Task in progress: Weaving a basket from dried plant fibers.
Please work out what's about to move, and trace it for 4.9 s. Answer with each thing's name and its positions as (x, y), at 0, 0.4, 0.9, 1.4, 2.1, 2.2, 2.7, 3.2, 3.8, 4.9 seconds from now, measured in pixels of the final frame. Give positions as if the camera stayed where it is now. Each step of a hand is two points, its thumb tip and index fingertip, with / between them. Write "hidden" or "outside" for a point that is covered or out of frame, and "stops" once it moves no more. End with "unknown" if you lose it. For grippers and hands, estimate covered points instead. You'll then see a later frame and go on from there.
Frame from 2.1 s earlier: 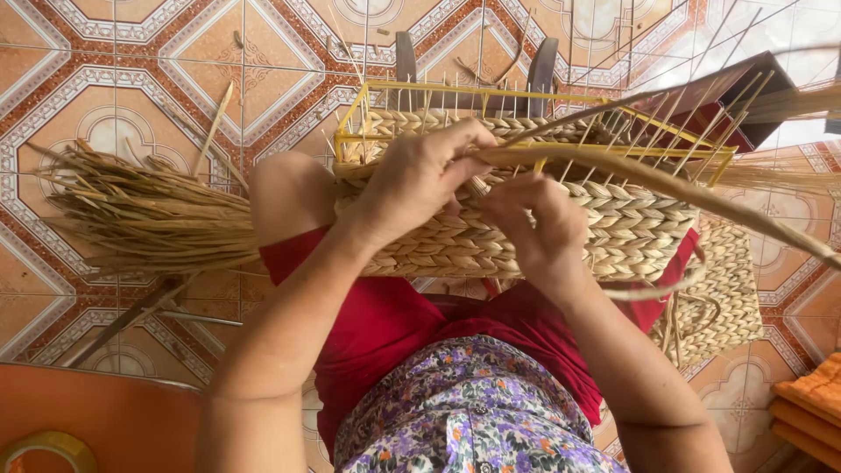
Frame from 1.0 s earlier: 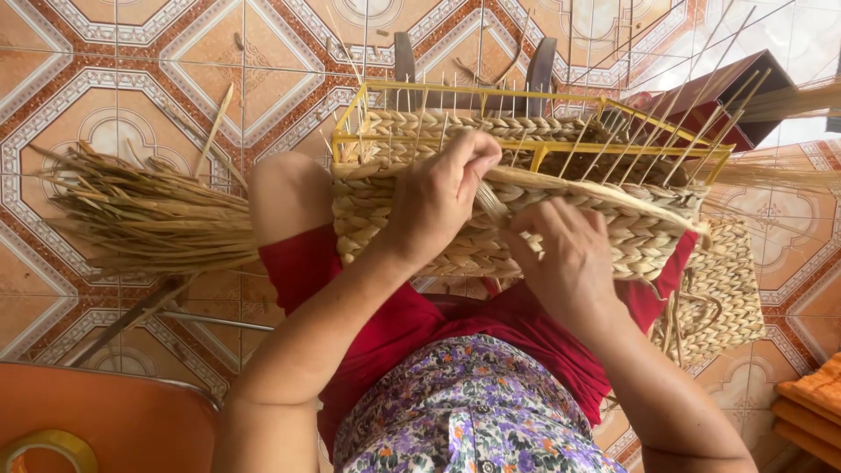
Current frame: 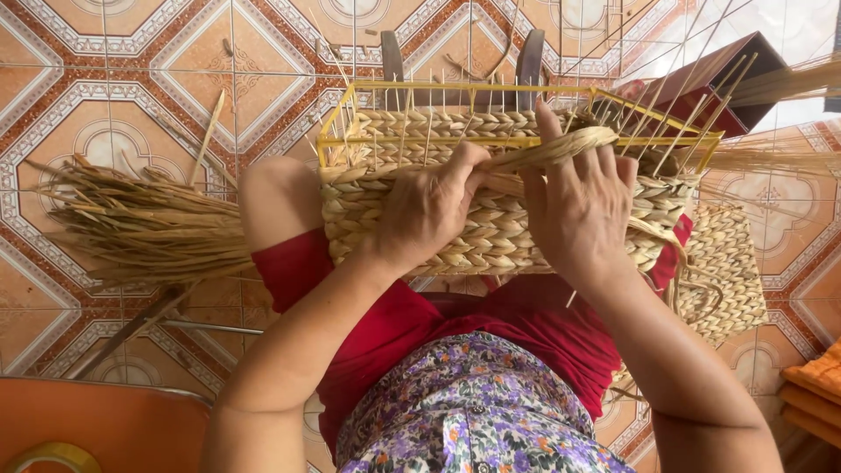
long dried fiber strand: (578, 142) (582, 178) (583, 194) (589, 185) (616, 65) (590, 80) (650, 309) (564, 257) (515, 202) (575, 149)
dried fiber strand: (644, 230) (555, 237) (570, 234) (548, 225) (631, 256) (632, 254) (602, 225) (603, 227) (594, 231) (598, 241)
left hand: (484, 171)/(482, 160) (491, 154)/(487, 158) (505, 154)/(510, 148) (501, 157)/(495, 147) (509, 197)/(497, 195) (509, 192)/(499, 191) (518, 161)/(506, 157) (497, 170)/(499, 156) (492, 165)/(486, 151) (534, 187)/(532, 160)
right hand: (526, 166)/(542, 112) (522, 192)/(528, 158) (638, 214)/(626, 209) (538, 229)/(546, 208) (502, 162)/(510, 144) (506, 162)/(508, 142) (536, 66)/(516, 50) (526, 147)/(519, 155) (512, 128)/(507, 130) (556, 153)/(533, 148)

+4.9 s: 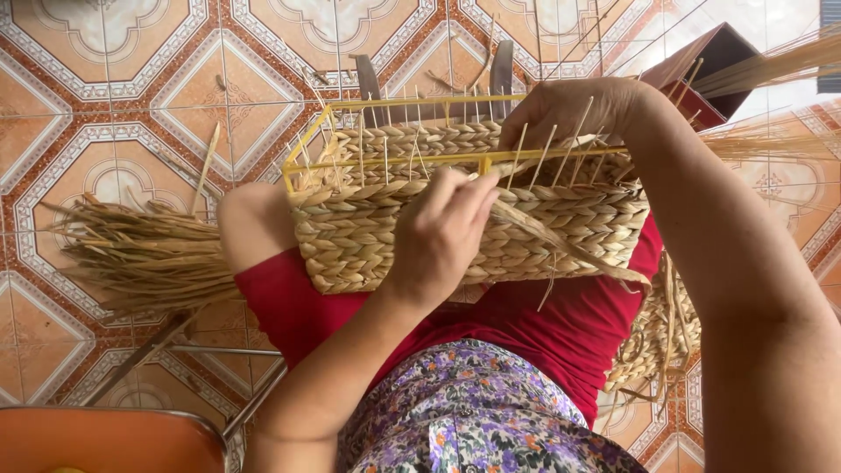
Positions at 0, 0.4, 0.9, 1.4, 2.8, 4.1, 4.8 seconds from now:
long dried fiber strand: (545, 155) (560, 175) (585, 150) (578, 150) (462, 152) (652, 249) (597, 188)
dried fiber strand: (565, 244) (562, 257) (558, 251) (538, 245) (527, 232) (526, 242) (570, 203)
left hand: (500, 197)/(494, 173) (500, 193)/(493, 179) (503, 192)/(500, 182) (502, 182)/(504, 160) (424, 186)/(430, 190) (458, 193)/(455, 171) (463, 172)/(481, 175)
right hand: (527, 161)/(506, 158) (506, 145)/(490, 152) (604, 174)/(593, 167) (542, 201)/(531, 190) (516, 191)/(516, 161) (563, 200)/(553, 185) (590, 197)/(588, 188)

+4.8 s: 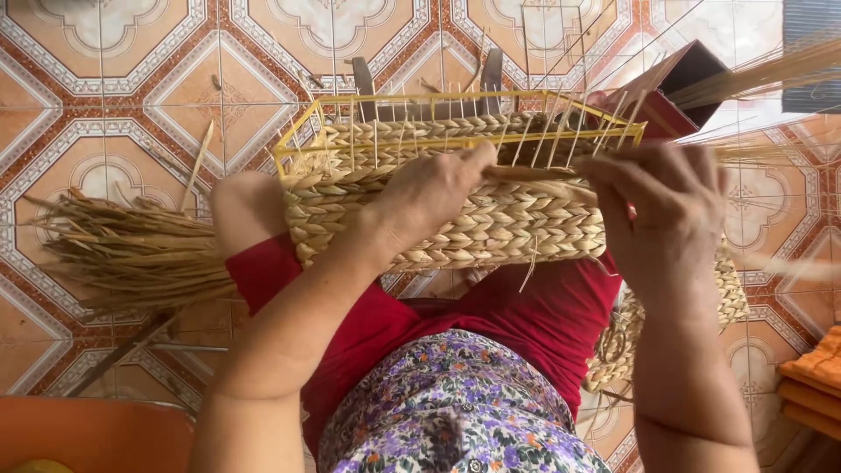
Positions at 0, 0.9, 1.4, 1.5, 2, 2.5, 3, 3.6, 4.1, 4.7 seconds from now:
long dried fiber strand: (591, 177) (562, 182) (565, 184) (559, 187) (655, 191) (570, 181) (575, 171) (633, 171) (577, 184) (595, 166)
dried fiber strand: (565, 192) (546, 262) (525, 229) (526, 201) (552, 197) (547, 226) (539, 214) (656, 201) (565, 220) (563, 208)
left hand: (461, 162)/(478, 166) (493, 170)/(501, 158) (492, 148)/(494, 157) (501, 171)/(505, 179) (497, 167)/(500, 158) (522, 166)/(533, 156) (496, 166)/(503, 141) (508, 167)/(510, 165) (527, 161)/(532, 159) (523, 167)/(526, 137)
right hand: (584, 184)/(583, 174) (557, 195)/(567, 164) (518, 235)/(528, 195) (532, 218)/(528, 193) (517, 161)/(531, 144) (537, 198)/(556, 154) (538, 217)/(549, 191) (531, 166)/(541, 154) (573, 189)/(584, 161) (554, 215)/(578, 182)

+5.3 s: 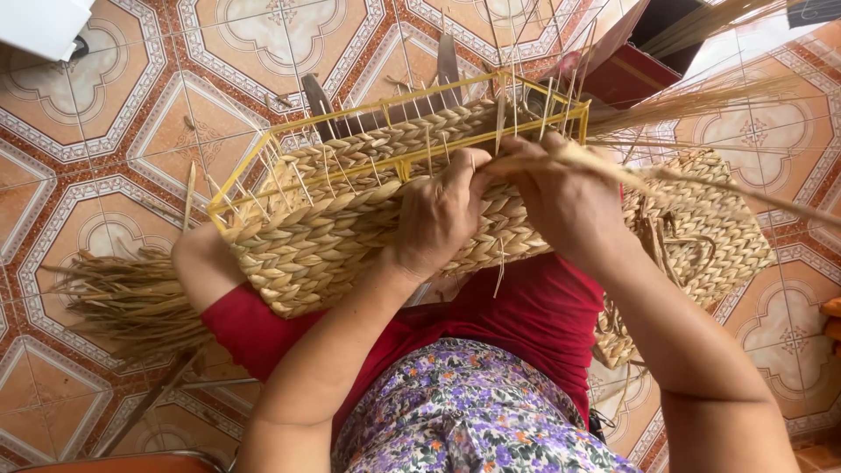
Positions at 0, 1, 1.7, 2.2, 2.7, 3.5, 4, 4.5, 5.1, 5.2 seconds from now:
long dried fiber strand: (618, 173) (644, 179) (551, 172) (593, 170) (561, 138) (585, 152) (681, 101) (655, 105) (624, 75) (610, 132)
dried fiber strand: (683, 180) (553, 208) (588, 131) (557, 199) (559, 206) (546, 206) (698, 119) (679, 133) (659, 169) (656, 184)
left hand: (481, 168)/(483, 162) (506, 152)/(506, 143) (517, 151)/(506, 154) (492, 159)/(489, 154) (506, 153)/(508, 150) (499, 169)/(502, 122) (512, 150)/(502, 147) (515, 158)/(513, 162) (507, 152)/(505, 152) (513, 146)/(507, 151)
right hand: (514, 173)/(513, 149) (533, 173)/(546, 160) (568, 160)/(571, 153) (511, 143)/(527, 122) (580, 154)/(582, 123) (553, 212)/(561, 198) (549, 164)/(552, 151) (530, 156)/(535, 151) (545, 146)/(542, 146) (549, 153)/(545, 143)

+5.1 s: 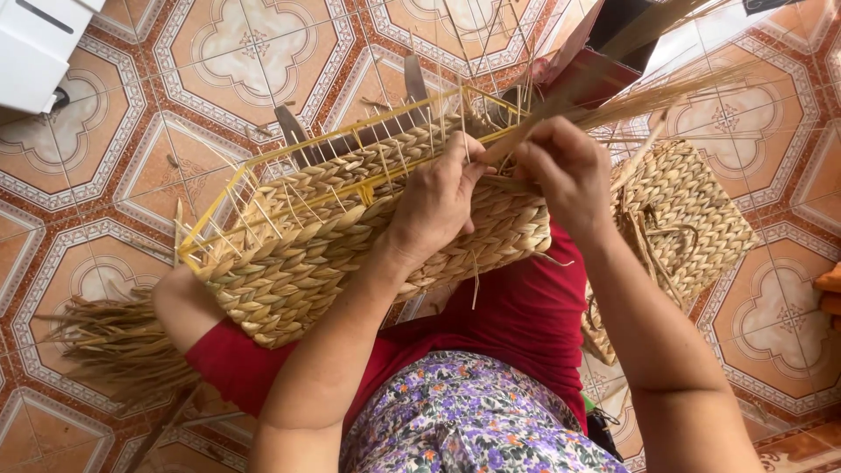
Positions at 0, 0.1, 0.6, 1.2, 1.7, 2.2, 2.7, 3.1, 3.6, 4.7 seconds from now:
woven basket with yellow wire frame: (368, 214) (369, 216) (366, 215) (366, 215) (368, 219) (361, 218) (379, 222) (396, 205) (413, 187) (388, 205)
long dried fiber strand: (585, 76) (578, 133) (649, 122) (582, 154) (654, 179) (640, 195) (645, 217) (597, 198) (615, 202) (610, 175)
dried fiber strand: (631, 164) (631, 179) (541, 194) (549, 199) (581, 99) (604, 114) (638, 149) (573, 167) (600, 164) (585, 145)
dried fiber scraps: (675, 236) (675, 236) (675, 236) (675, 236) (675, 236) (675, 236) (675, 236) (675, 236) (649, 213) hidden
left hand: (482, 162)/(480, 162) (488, 155)/(482, 160) (496, 156)/(508, 151) (497, 177)/(495, 136) (505, 167)/(500, 159) (496, 160)/(493, 159) (491, 154)/(494, 154) (482, 146)/(491, 150) (489, 145)/(495, 143) (462, 157)/(466, 153)
right hand: (517, 152)/(514, 153) (519, 160)/(514, 151) (585, 147)/(583, 138) (573, 208)/(572, 192) (525, 152)/(526, 139) (521, 144)/(515, 121) (520, 153)/(543, 120) (639, 128)/(623, 135) (639, 221)/(644, 204) unknown

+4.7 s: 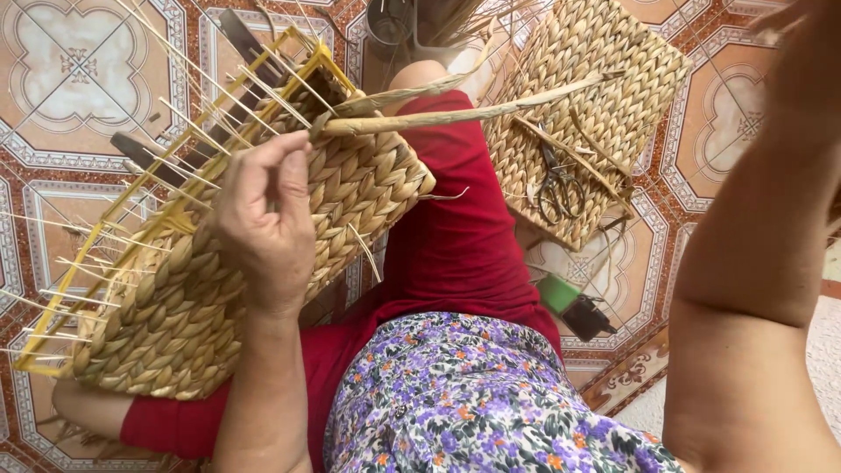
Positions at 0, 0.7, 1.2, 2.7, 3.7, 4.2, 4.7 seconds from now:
woven basket with yellow wire frame: (230, 230) (236, 238) (243, 227) (243, 228) (240, 233) (253, 230) (262, 232)
long dried fiber strand: (467, 114) (465, 139) (482, 149) (448, 142) (436, 133) (434, 114) hidden
dried fiber strand: (427, 89) (403, 119) (398, 118) (325, 131) (385, 75) (446, 48) (424, 66)
left hand: (297, 149)/(300, 143) (355, 138)/(345, 121) (376, 154)/(366, 152) (387, 123)/(374, 104) (359, 140)/(361, 120) (375, 110)/(384, 84) (411, 93)/(393, 88)

